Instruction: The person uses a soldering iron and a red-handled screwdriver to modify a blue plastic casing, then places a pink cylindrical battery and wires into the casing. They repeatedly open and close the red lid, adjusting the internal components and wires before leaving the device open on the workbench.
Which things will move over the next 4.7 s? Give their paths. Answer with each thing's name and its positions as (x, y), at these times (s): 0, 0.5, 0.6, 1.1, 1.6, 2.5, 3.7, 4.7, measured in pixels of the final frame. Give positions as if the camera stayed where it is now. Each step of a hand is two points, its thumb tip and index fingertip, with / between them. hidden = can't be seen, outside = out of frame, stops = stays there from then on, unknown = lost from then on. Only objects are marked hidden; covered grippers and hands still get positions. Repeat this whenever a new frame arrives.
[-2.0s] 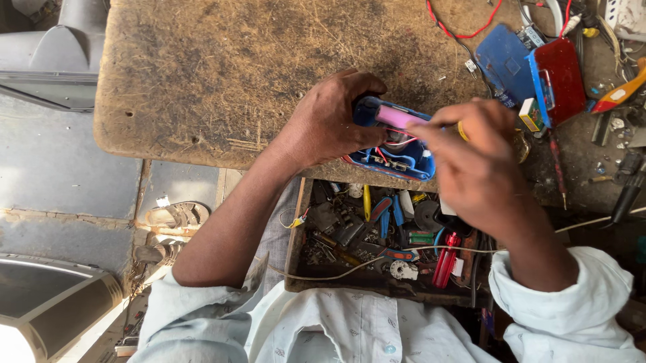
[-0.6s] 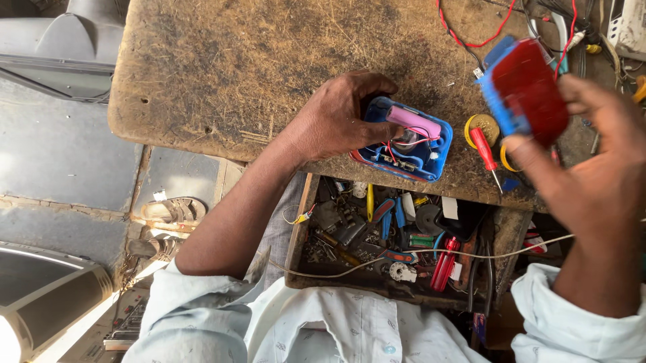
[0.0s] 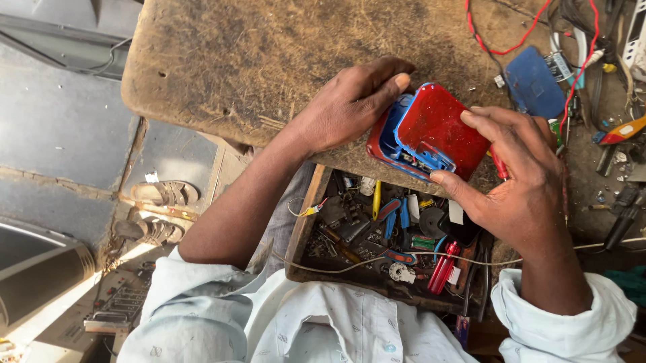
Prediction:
blue and red plastic casing: (396, 143) (393, 143) (392, 145) (399, 145) (403, 138) (405, 137) (409, 140) (415, 140)
red lid with blue rim: (442, 133) (431, 133) (431, 133) (440, 129) (436, 131) (437, 131) (448, 129) (459, 116)
left hand: (402, 82)/(408, 68) (405, 81)/(412, 69) (407, 80)/(412, 64) (407, 80)/(409, 62) (399, 171)/(432, 84) (401, 167)/(435, 87) (399, 181)/(423, 56) (385, 179)/(415, 50)
right hand: (437, 176)/(467, 116) (435, 177)/(456, 115) (434, 176)/(455, 115) (448, 173)/(466, 115) (441, 179)/(463, 119) (452, 184)/(472, 124) (476, 177)/(482, 122) (506, 158)/(485, 115)

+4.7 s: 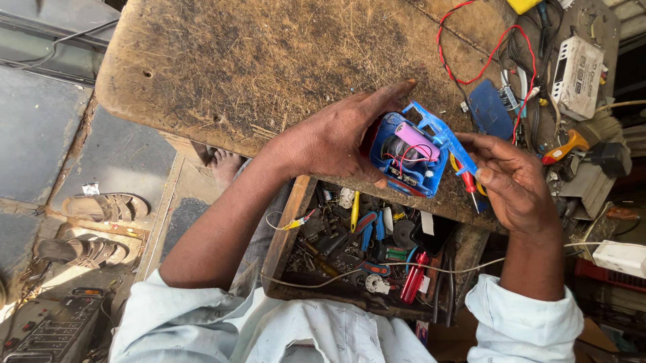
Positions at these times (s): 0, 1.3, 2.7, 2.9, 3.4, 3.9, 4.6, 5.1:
red lid with blue rim: (442, 136) (448, 138) (465, 87) (470, 89) stops
pink cylindrical battery: (417, 141) (417, 143) (425, 143) (428, 140) (419, 145) (421, 145) (418, 152) (421, 155)
left hand: (378, 191)/(412, 76) (376, 190)/(413, 84) (403, 151)/(408, 121) (393, 194)/(414, 117) (372, 193)/(415, 125) (375, 192)/(419, 124) (377, 192)/(415, 140) (387, 193)/(416, 139)
right hand: (482, 174)/(460, 137) (491, 175)/(468, 137) (458, 128)/(486, 104) (450, 157)/(458, 135) (428, 168)/(437, 143) (446, 160)/(436, 145) (432, 171)/(432, 151) (438, 174)/(434, 152)

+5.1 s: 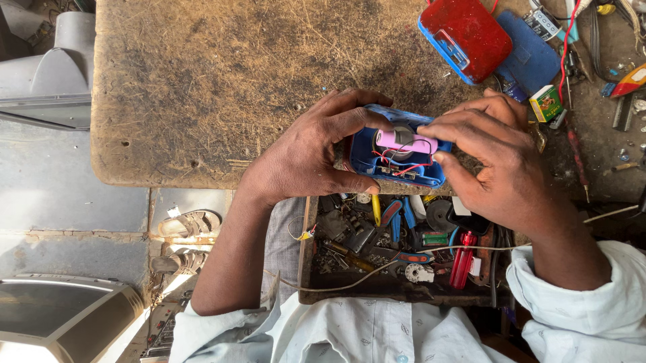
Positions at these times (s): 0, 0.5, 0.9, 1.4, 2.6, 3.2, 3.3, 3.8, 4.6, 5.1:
pink cylindrical battery: (407, 141) (403, 136) (401, 134) (399, 129) (388, 111) (379, 110) (379, 115) (377, 127) (369, 138) (367, 143)
left hand: (374, 195)/(392, 127) (380, 147)/(385, 127) (381, 149)/(383, 129) (376, 142)/(379, 126) (362, 120)/(364, 121) (361, 123)/(346, 132) (363, 129)/(354, 133) (357, 132)/(356, 136) (349, 135)/(354, 118) (354, 135)/(355, 117)
right hand: (439, 156)/(424, 133) (434, 145)/(428, 121) (432, 140)/(426, 123) (419, 157)/(417, 147) (421, 150)/(423, 132) (405, 121)/(400, 88) (402, 120)/(391, 96) (403, 118)/(387, 107) (397, 125)/(379, 119) (394, 129)/(368, 125)

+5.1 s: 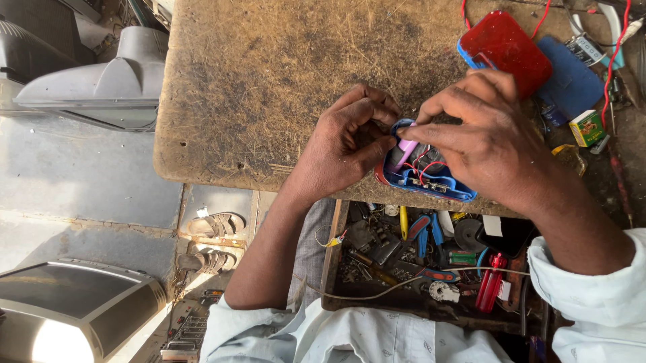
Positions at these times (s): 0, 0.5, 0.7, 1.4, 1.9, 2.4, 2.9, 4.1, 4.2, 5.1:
left hand: (392, 144)/(395, 127) (393, 144)/(397, 124) (395, 142)/(397, 125) (394, 142)/(399, 121) (393, 142)/(398, 123) (394, 147)/(396, 123) (396, 147)/(401, 117) (365, 125)/(392, 106) (367, 119)/(390, 101) (449, 273)/(412, 187)
right hand: (431, 141)/(406, 135) (436, 144)/(414, 134) (437, 134)/(417, 129) (429, 140)/(407, 140) (438, 137)/(407, 135) (434, 139)/(423, 125) (444, 140)/(415, 133) (552, 196)/(580, 176) (554, 230)/(591, 215) (498, 274)/(535, 267)

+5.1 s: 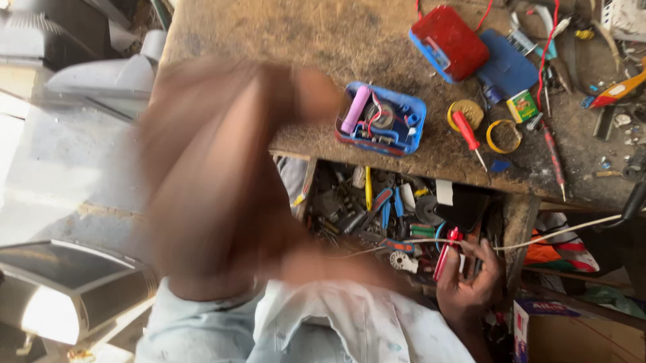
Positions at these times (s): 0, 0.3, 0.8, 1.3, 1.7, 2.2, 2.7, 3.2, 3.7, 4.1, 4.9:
blue and red plastic casing: (381, 119) (381, 119) (381, 119) (381, 119) (381, 119) (381, 119) (381, 119) (380, 133) (418, 62) (411, 81) (405, 101)
pink cylindrical battery: (355, 109) (355, 109) (355, 109) (355, 109) (355, 109) (355, 109) (355, 109) (357, 121) (421, 27) (417, 52) (411, 56)
left hand: (333, 139)/(299, 59) (366, 149)/(352, 106) (387, 163)/(375, 136) (384, 96)/(372, 81) (373, 77)/(364, 73) (358, 81)/(352, 88) outside outside outside/(434, 13) outside/(447, 38) (408, 7)/(459, 60)
right hand: (453, 252)/(485, 243) (457, 260)/(487, 250) (445, 242)/(471, 233) (447, 239)/(470, 226) (453, 247)/(474, 234) (450, 253)/(473, 241) (418, 225)/(469, 189) (382, 169)/(410, 87) (381, 96)/(471, 54) (405, 100)/(471, 51) (415, 79)/(428, 48)

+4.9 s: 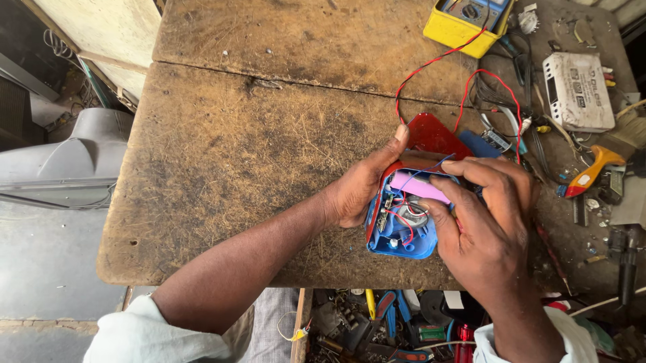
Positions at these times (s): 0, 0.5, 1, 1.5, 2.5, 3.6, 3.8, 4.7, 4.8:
blue and red plastic casing: (406, 209) (407, 202) (414, 197) (412, 196) (411, 194) (406, 195) stops
pink cylindrical battery: (420, 188) (440, 181) (448, 194) (475, 188) (464, 201) (443, 198) (438, 197) (430, 201) (427, 198)
left hand: (400, 127)/(449, 165) (396, 120)/(443, 162) (389, 118)/(444, 154) (384, 121)/(443, 153) (383, 121)/(433, 148) (378, 119)/(436, 149) stops
right hand: (422, 201)/(435, 179) (442, 197)/(460, 179) (449, 212)/(464, 204) (476, 204)/(478, 196) (456, 218)/(475, 205) (433, 218)/(466, 205) (429, 214)/(460, 200) (425, 215)/(449, 199) (427, 212)/(448, 195)

